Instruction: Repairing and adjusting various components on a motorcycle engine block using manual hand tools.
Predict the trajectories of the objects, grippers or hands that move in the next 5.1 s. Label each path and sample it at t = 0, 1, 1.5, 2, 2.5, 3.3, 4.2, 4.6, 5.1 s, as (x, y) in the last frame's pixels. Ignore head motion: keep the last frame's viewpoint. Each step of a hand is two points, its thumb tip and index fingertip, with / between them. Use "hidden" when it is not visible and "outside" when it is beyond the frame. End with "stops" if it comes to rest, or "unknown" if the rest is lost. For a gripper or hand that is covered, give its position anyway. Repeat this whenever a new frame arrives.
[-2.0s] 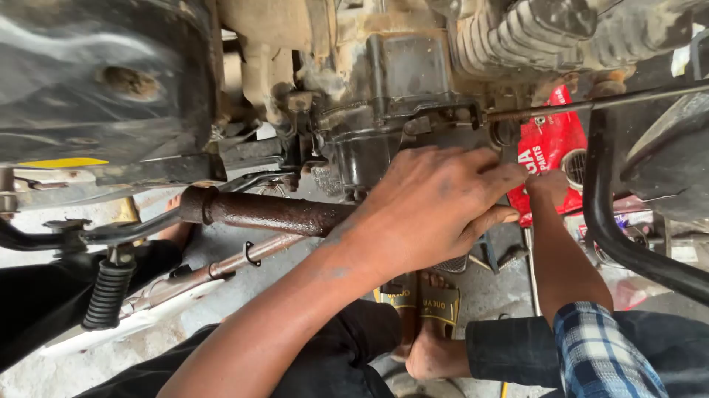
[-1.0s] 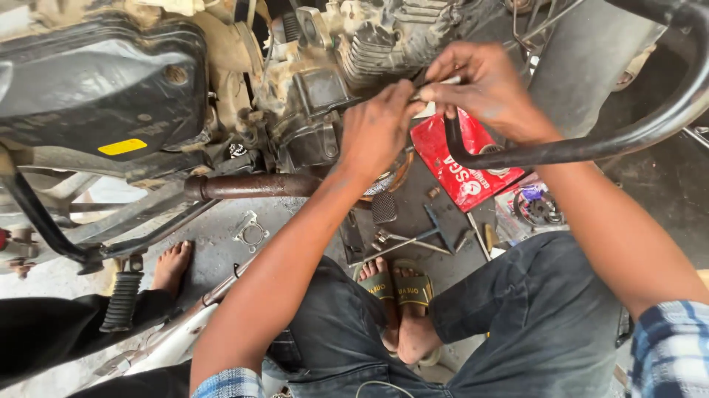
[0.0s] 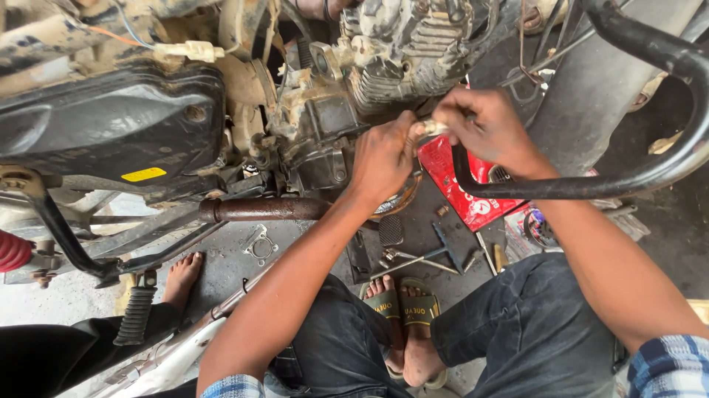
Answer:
white spark plug: (432, 128) (440, 65) (419, 62) (417, 65) (412, 63) (419, 63) stops
left hand: (421, 124)/(410, 130) (389, 128)/(392, 151) (394, 135)/(396, 149) (392, 137)/(394, 145) (392, 134)/(394, 141) stops
right hand: (438, 114)/(441, 119) (454, 66)/(455, 59) (442, 70)/(432, 67) (434, 75)/(434, 65) (432, 70)/(429, 63) (422, 79)/(439, 67) (424, 67)/(424, 62) (448, 72)/(438, 65) (444, 70)/(442, 72)

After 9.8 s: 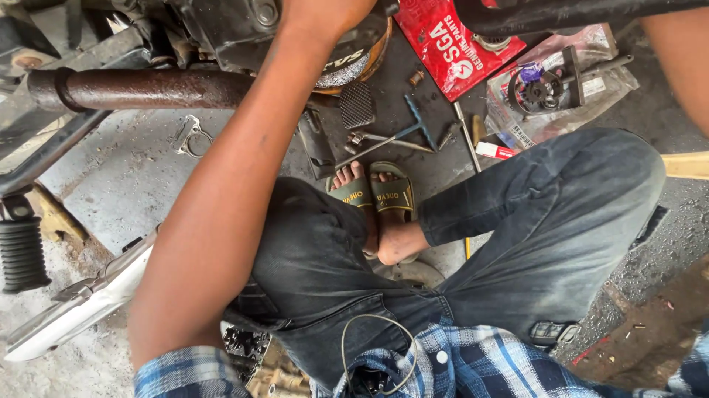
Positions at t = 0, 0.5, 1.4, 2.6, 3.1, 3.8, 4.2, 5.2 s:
silver combination wrench: hidden hidden hidden (422, 45) (438, 64) (596, 45) outside outside
long thin steel rod tool: (466, 135) (466, 135) (466, 135) (458, 41) (403, 33) stops

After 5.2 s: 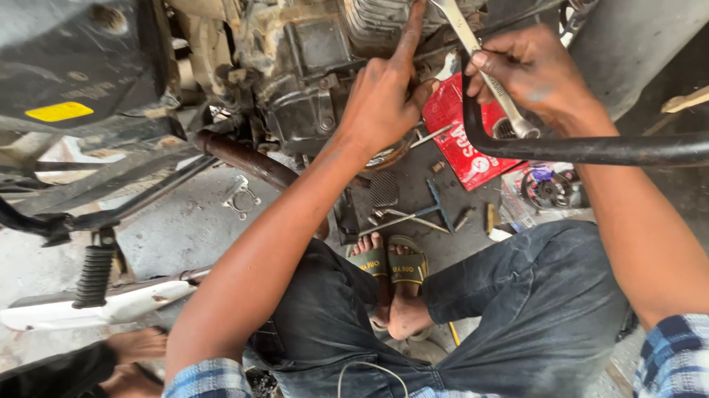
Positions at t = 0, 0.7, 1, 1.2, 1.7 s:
silver combination wrench: (485, 69) (496, 61) (495, 55) (473, 49) (544, 161)
left hand: (427, 84)/outside (423, 73)/outside (422, 74)/outside (419, 74)/outside (390, 68)/(391, 38)
right hand: (471, 63)/(466, 73) (475, 43)/(473, 63) (467, 63)/(467, 79) (465, 71)/(461, 79) (532, 165)/(522, 154)

